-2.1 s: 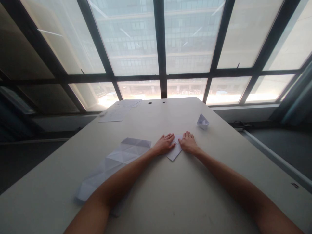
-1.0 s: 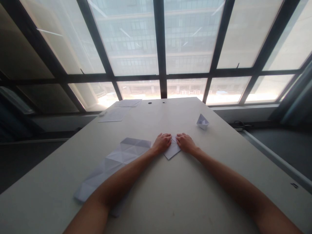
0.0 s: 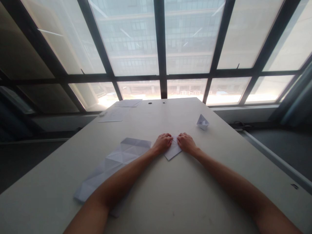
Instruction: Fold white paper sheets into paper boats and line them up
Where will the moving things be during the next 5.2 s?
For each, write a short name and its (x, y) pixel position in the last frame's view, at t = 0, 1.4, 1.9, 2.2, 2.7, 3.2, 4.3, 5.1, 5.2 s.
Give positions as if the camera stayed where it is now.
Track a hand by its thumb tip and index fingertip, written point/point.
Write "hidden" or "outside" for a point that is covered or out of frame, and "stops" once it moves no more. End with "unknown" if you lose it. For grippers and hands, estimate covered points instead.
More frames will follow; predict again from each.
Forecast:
left hand: (172, 141)/(174, 140) (173, 143)/(173, 136) (174, 144)/(174, 136) (174, 144)/(174, 136) (174, 143)/(170, 134) (175, 143)/(173, 136) (175, 144)/(174, 136) (167, 138)/(163, 130) (167, 138)/(164, 130)
right hand: (178, 140)/(178, 142) (176, 141)/(177, 141) (176, 142)/(174, 137) (176, 141)/(174, 135) (178, 140)/(176, 135) (175, 142)/(176, 135) (175, 144)/(172, 137) (179, 140)/(176, 136) (179, 140)/(176, 136)

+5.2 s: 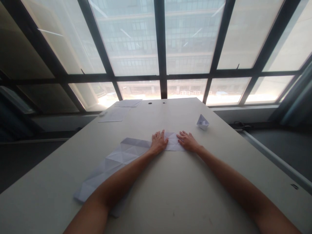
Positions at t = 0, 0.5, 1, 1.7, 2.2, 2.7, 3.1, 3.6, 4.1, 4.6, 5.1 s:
small folded white paper sheet: (173, 142) (172, 141) (176, 143) (177, 143) stops
left hand: (167, 138)/(164, 130) (167, 136)/(161, 123) (172, 142)/(177, 140) (175, 145)/(178, 144) (175, 145)/(178, 140) (176, 146)/(179, 142) (177, 145)/(177, 137) (174, 142)/(169, 134) (175, 146)/(178, 139) stops
right hand: (179, 140)/(176, 136) (179, 140)/(176, 135) (179, 140)/(176, 135) (179, 140)/(177, 137) (179, 140)/(177, 142) (175, 140)/(175, 135) (177, 140)/(177, 134) (178, 140)/(178, 134) (178, 139)/(178, 134) (176, 140)/(176, 134) (179, 138)/(179, 133)

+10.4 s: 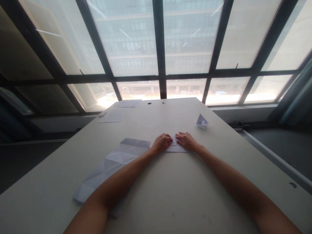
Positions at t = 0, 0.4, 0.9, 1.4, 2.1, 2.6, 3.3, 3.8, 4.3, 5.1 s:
left hand: (172, 141)/(174, 142) (174, 144)/(177, 142) (175, 145)/(178, 137) (176, 153)/(178, 138) (175, 144)/(178, 138) (178, 153)/(180, 140) (176, 147)/(179, 140) (175, 142)/(178, 141) (171, 139)/(173, 137) (176, 148)/(180, 138)
right hand: (177, 142)/(174, 137) (177, 143)/(173, 139) (177, 143)/(174, 131) (177, 143)/(173, 135) (179, 139)/(177, 136) (181, 137)/(179, 135) (176, 143)/(173, 139) (180, 146)/(174, 140) (182, 140)/(178, 139) (176, 141)/(174, 135)

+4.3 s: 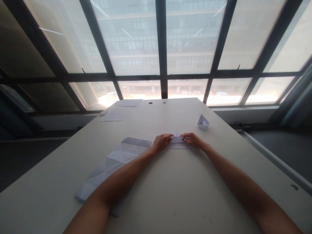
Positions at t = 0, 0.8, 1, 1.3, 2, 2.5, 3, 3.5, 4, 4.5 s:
left hand: (172, 138)/(174, 137) (177, 148)/(181, 139) (178, 149)/(181, 138) (178, 150)/(180, 138) (175, 144)/(173, 135) (175, 145)/(177, 138) (174, 144)/(177, 138) (175, 147)/(179, 138) stops
right hand: (183, 140)/(179, 139) (177, 141)/(175, 135) (177, 141)/(176, 134) (177, 140)/(176, 135) (187, 139)/(184, 132) (186, 137)/(180, 132) (177, 142)/(173, 139) (178, 140)/(172, 136) (176, 148)/(172, 136) (176, 149)/(172, 136)

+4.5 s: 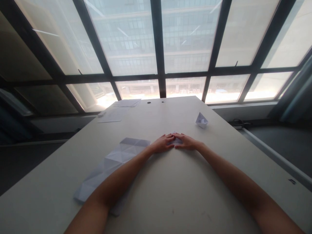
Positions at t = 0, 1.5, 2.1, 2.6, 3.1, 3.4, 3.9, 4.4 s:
small folded white paper sheet: (175, 140) (173, 138) (175, 133) (176, 140) (178, 141) (176, 142) stops
left hand: (174, 146)/(178, 137) (169, 136)/(169, 136) (165, 129)/(165, 130) (171, 139)/(175, 138) (177, 148)/(179, 138) (177, 146)/(177, 136) stops
right hand: (175, 147)/(171, 135) (179, 138)/(178, 138) (184, 127)/(185, 129) (183, 134)/(183, 129) (179, 137)/(176, 132) (176, 139)/(174, 134) (176, 140)/(176, 133) (174, 142)/(173, 134)

